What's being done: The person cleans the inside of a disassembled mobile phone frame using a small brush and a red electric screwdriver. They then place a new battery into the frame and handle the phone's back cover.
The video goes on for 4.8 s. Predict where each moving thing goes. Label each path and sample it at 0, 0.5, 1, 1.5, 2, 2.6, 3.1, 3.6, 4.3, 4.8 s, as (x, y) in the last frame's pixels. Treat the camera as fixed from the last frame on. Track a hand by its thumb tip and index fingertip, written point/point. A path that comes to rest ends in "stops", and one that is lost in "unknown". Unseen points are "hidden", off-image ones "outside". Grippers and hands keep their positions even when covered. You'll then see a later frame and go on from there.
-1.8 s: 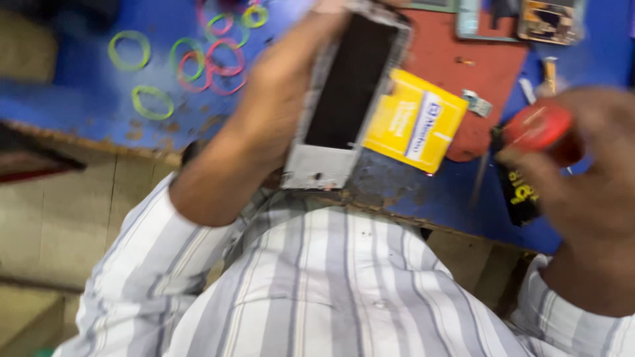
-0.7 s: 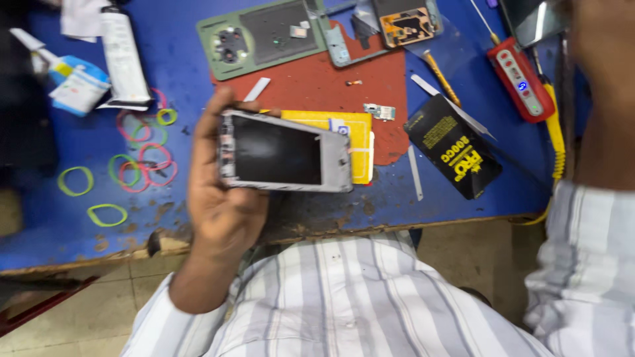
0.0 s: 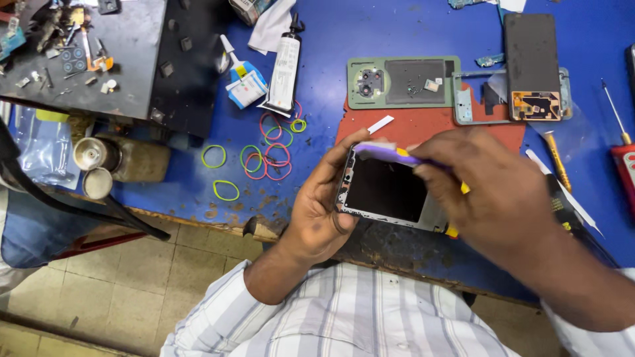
silver and black phone frame: (395, 190) (357, 162) (375, 177) (409, 203) (375, 177) (386, 182) (389, 181) (346, 174) (337, 172) (370, 202)
red electric screwdriver: (627, 174) (627, 174) (627, 174) (627, 174) (627, 174) (627, 174) (627, 174) (627, 174) (627, 174) outside
purple toothbrush: (422, 159) (496, 159) (462, 171) (435, 177) (468, 182) (451, 200) (461, 203) (471, 225) (529, 220) (604, 194)
left hand: (347, 222)/(363, 133) (310, 199)/(308, 107) (324, 218)/(317, 110) (356, 236)/(362, 137) (316, 213)/(310, 110) (335, 222)/(332, 135) (338, 219)/(339, 128) (296, 213)/(297, 121) (290, 214)/(287, 116) (326, 166)/(366, 126)
right hand: (424, 165)/(429, 146) (493, 169)/(502, 164) (487, 183)/(493, 177) (463, 201)/(471, 188) (481, 201)/(488, 194) (454, 217)/(462, 203) (461, 217)/(471, 205) (469, 237)/(469, 227) (523, 224)/(529, 220) outside

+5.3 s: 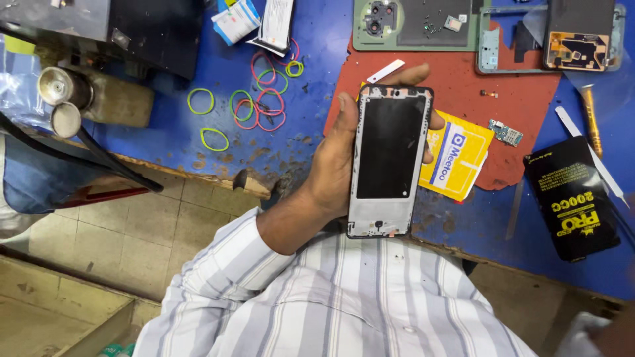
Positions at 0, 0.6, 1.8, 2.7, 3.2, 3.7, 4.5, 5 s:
red electric screwdriver: (601, 162) (442, 188) (432, 195) (429, 208) (425, 214) (424, 223) (422, 221) (422, 207)
left hand: (336, 93)/(415, 84) (328, 108)/(399, 86) (329, 105)/(402, 84) (327, 106)/(397, 80) (326, 105)/(394, 79) (325, 105)/(392, 89) (323, 104)/(392, 86) (322, 105)/(395, 92)

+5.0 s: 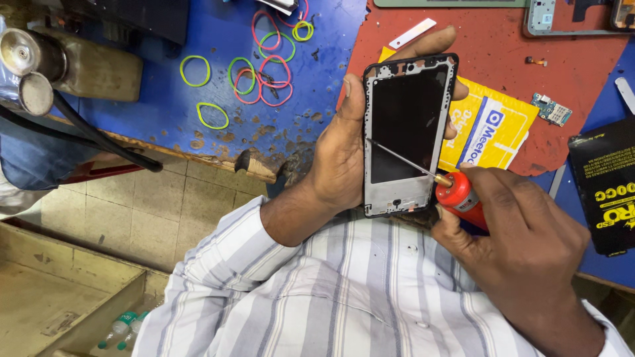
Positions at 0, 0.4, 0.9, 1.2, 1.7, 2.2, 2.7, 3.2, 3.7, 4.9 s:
silver and black phone frame: (408, 135) (407, 134) (396, 123) (367, 93) (370, 100) (373, 103) (386, 113) (395, 121) (402, 127) (379, 115)
red electric screwdriver: (469, 202) (467, 206) (468, 212) (474, 223) (460, 223) (458, 223) (449, 222) (442, 221) (435, 218) (445, 222)
left hand: (341, 73)/(428, 57) (342, 71)/(428, 54) (320, 84)/(402, 42) (259, 84)/(337, 22) (242, 95)/(341, 35) (245, 108)/(342, 45) (258, 119)/(360, 53) (275, 127)/(373, 62) (286, 132)/(387, 71) (256, 111)/(359, 52)
right hand: (445, 206)/(477, 170) (444, 211)/(474, 175) (446, 216)/(474, 182) (446, 224)/(479, 190) (433, 224)/(464, 193) (426, 227)/(460, 193) (415, 231)/(453, 191) (410, 230)/(448, 191) (403, 227)/(441, 186) (415, 225)/(449, 191)

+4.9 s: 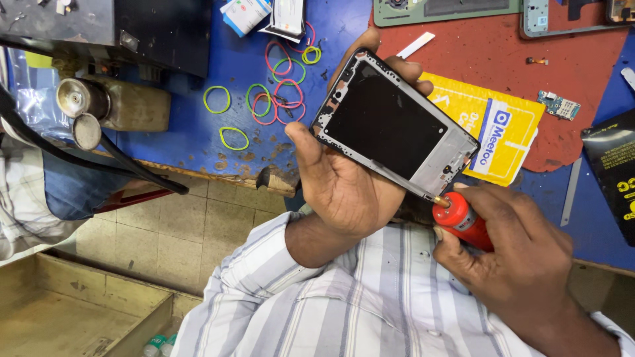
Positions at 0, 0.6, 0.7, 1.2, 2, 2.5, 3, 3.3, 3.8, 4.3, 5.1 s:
silver and black phone frame: (393, 125) (400, 131) (396, 129) (408, 140) (426, 163) (410, 200) (415, 208) (417, 212) (420, 216) (418, 215) (424, 222)
red electric screwdriver: (467, 222) (472, 221) (497, 211) (506, 199) (507, 188) (558, 183) (572, 189) (568, 190) (557, 193) (570, 193) (550, 195)
left hand: (280, 131)/(370, 69) (287, 133)/(378, 76) (286, 131)/(378, 76) (301, 132)/(396, 88) (335, 144)/(429, 96) (343, 126)/(439, 133) (357, 128)/(452, 145) (366, 134)/(462, 147) (374, 137)/(468, 155) (373, 134)/(470, 155) (379, 141)/(476, 169)
right hand: (437, 227)/(468, 192) (444, 227)/(476, 190) (461, 216)/(497, 182) (475, 200)/(516, 171) (476, 188)/(521, 152) (533, 182)/(569, 151) (543, 189)/(582, 157) (542, 192)/(575, 159) (538, 193)/(564, 159) (539, 194)/(573, 158) (535, 193)/(553, 162)

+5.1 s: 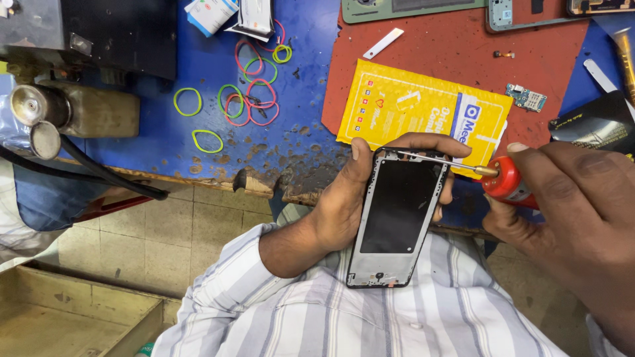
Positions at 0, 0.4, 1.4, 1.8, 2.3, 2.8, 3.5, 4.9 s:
silver and black phone frame: (397, 217) (383, 226) (386, 243) (393, 237) (397, 225) (397, 221) (358, 149) (348, 148)
red electric screwdriver: (518, 184) (539, 158) (533, 115) (485, 154) (451, 171) (465, 166) (468, 230) (515, 219)
left hand: (347, 138)/(446, 162) (362, 135)/(452, 184) (390, 149)/(461, 218) (400, 136)/(473, 185) (406, 125)/(453, 178) (409, 119)/(455, 142) (299, 68)/(390, 82) (286, 70)/(363, 91)
right hand: (505, 182)/(520, 152) (519, 164)/(527, 124) (532, 119)/(509, 89) (513, 161)/(477, 129) (482, 184)/(433, 160) (460, 216)/(405, 198) (472, 227)/(455, 196) (508, 216)/(502, 186)

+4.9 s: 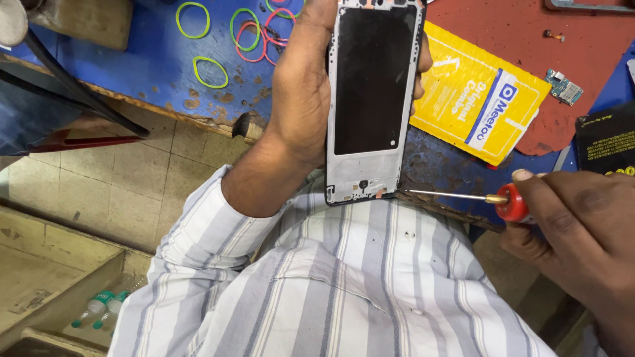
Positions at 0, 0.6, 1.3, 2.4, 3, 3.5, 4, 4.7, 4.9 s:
silver and black phone frame: (372, 99) (356, 74) (326, 85) (478, 108) (443, 72) (468, 86) (470, 83) (463, 64) (471, 61)
red electric screwdriver: (526, 204) (548, 194) outside hidden outside outside outside hidden hidden
purple toothbrush: hidden hidden hidden hidden (543, 90) (628, 112) (448, 163) (490, 135) (415, 175)
left hand: outside/(403, 34) (230, 32)/(354, 20) (209, 51)/outside (386, 155)/(433, 10) (341, 117)/outside (352, 130)/outside (384, 156)/(390, 9) (384, 150)/outside (395, 165)/outside
right hand: (513, 203)/(519, 170) (513, 195)/(549, 175) outside outside (544, 113)/(566, 108) (621, 139)/outside (463, 177)/(480, 160) (491, 170)/(506, 167) (430, 202)/(444, 180)

